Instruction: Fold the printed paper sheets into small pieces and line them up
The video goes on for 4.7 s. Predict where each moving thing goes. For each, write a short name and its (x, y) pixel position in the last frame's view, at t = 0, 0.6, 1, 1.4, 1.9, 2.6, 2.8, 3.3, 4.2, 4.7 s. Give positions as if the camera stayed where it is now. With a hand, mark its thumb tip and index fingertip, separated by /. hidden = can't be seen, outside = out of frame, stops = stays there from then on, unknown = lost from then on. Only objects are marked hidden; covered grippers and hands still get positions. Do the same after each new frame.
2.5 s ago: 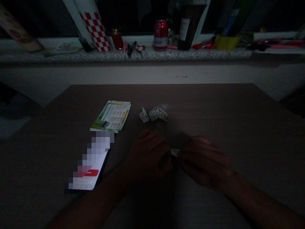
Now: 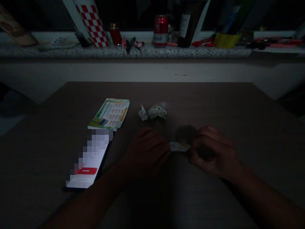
small printed paper sheet: (178, 147) (177, 148) (179, 150) (177, 147) (175, 147) (175, 146) (180, 141) (172, 151) (170, 153) (170, 158)
left hand: (167, 152)/(168, 153) (175, 157)/(174, 159) (170, 154)/(170, 156) (169, 153)/(170, 156) (172, 156)/(172, 158) (158, 147)/(158, 149) (151, 143)/(152, 143) (166, 152)/(169, 150) (168, 148)/(166, 141) (171, 154)/(166, 147)
right hand: (193, 148)/(196, 152) (180, 157)/(182, 159) (190, 153)/(192, 157) (187, 154)/(186, 156) (177, 158)/(177, 159) (188, 152)/(188, 156) (192, 149)/(192, 152) (183, 156)/(181, 157) (184, 151)/(180, 148) (182, 170)/(179, 158)

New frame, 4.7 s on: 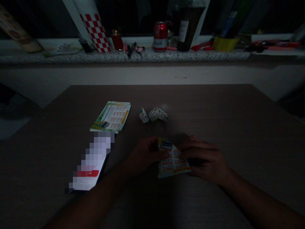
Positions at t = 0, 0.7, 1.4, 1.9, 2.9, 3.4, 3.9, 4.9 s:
small printed paper sheet: (172, 160) (177, 152) (177, 152) (177, 153) (177, 152) (180, 159) (178, 144) (177, 149)
left hand: (172, 156)/(167, 149) (173, 156)/(176, 152) (173, 152)/(175, 156) (174, 153)/(176, 156) (174, 153)/(175, 157) (176, 162)/(176, 167) (172, 152)/(176, 153) (173, 153)/(176, 158)
right hand: (183, 172)/(180, 160) (183, 151)/(186, 159) (182, 151)/(189, 161) (183, 150)/(192, 163) (183, 150)/(192, 162) (183, 150)/(188, 154) (175, 156)/(178, 157) (182, 151)/(185, 165)

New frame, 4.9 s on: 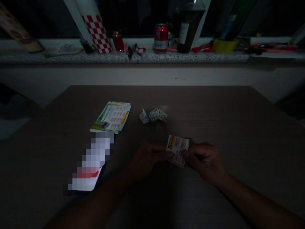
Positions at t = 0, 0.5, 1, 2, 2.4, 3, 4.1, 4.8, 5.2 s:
small printed paper sheet: (177, 150) (177, 154) (176, 153) (170, 144) (168, 145) (165, 144) (170, 143) (174, 148) (174, 150)
left hand: (173, 154)/(175, 159) (173, 157)/(174, 163) (170, 156)/(172, 162) (165, 152)/(163, 132) (171, 150)/(168, 146) (167, 147)/(162, 149) (168, 151)/(169, 148) (173, 155)/(169, 158) (170, 151)/(166, 154)
right hand: (182, 152)/(185, 165) (186, 148)/(186, 161) (185, 150)/(183, 157) (182, 148)/(182, 144) (179, 148)/(178, 148) (179, 150)/(178, 152) (180, 152)/(178, 150) (177, 159)/(177, 160) (179, 159)/(180, 161)

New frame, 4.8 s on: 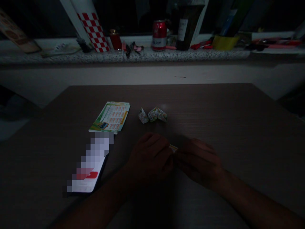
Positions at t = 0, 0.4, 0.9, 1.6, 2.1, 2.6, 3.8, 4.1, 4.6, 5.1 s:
small printed paper sheet: (173, 148) (174, 151) (171, 148) (174, 141) (171, 137) (179, 149) (175, 154) (175, 156) (175, 151) (175, 148)
left hand: (172, 155)/(169, 158) (169, 152)/(166, 155) (160, 145)/(158, 146) (163, 151)/(162, 151) (173, 157)/(175, 155) (166, 155)/(166, 157) (173, 162)/(170, 164) (172, 162)/(170, 165) (168, 159)/(167, 161) (162, 156)/(162, 159)
right hand: (177, 159)/(177, 161) (179, 160)/(179, 162) (182, 158)/(181, 161) (186, 152)/(184, 156) (177, 159)/(173, 156) (183, 151)/(186, 138) (177, 161)/(179, 161) (179, 159)/(182, 161) (187, 151)/(188, 154) (195, 146)/(197, 147)

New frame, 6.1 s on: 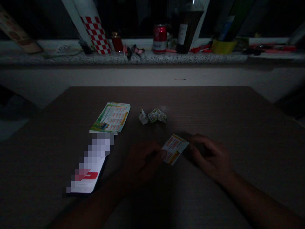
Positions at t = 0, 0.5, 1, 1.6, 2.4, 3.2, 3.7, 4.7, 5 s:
small printed paper sheet: (174, 149) (177, 153) (180, 154) (178, 154) (174, 156) (174, 154) stops
left hand: (164, 152)/(165, 159) (167, 148)/(168, 157) (173, 154)/(172, 166) (173, 163)/(183, 162) (171, 169)/(176, 165) (171, 166)/(172, 165) (173, 163)/(172, 164) (168, 154)/(166, 156) (168, 153)/(166, 156)
right hand: (190, 146)/(187, 144) (179, 169)/(179, 157) (184, 156)/(184, 161) (184, 151)/(186, 150) (180, 152)/(180, 154) (181, 161)/(180, 163) stops

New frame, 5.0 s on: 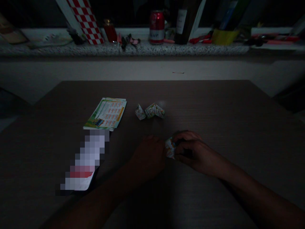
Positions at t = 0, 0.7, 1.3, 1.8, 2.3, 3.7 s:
left hand: (165, 149)/(163, 152) (164, 148)/(162, 152) (166, 148)/(163, 151) (165, 148)/(163, 151) (164, 149)/(163, 151) (161, 152)/(156, 152)
right hand: (177, 156)/(176, 157) (177, 156)/(174, 152) (177, 157)/(169, 148) (173, 155)/(167, 151) stops

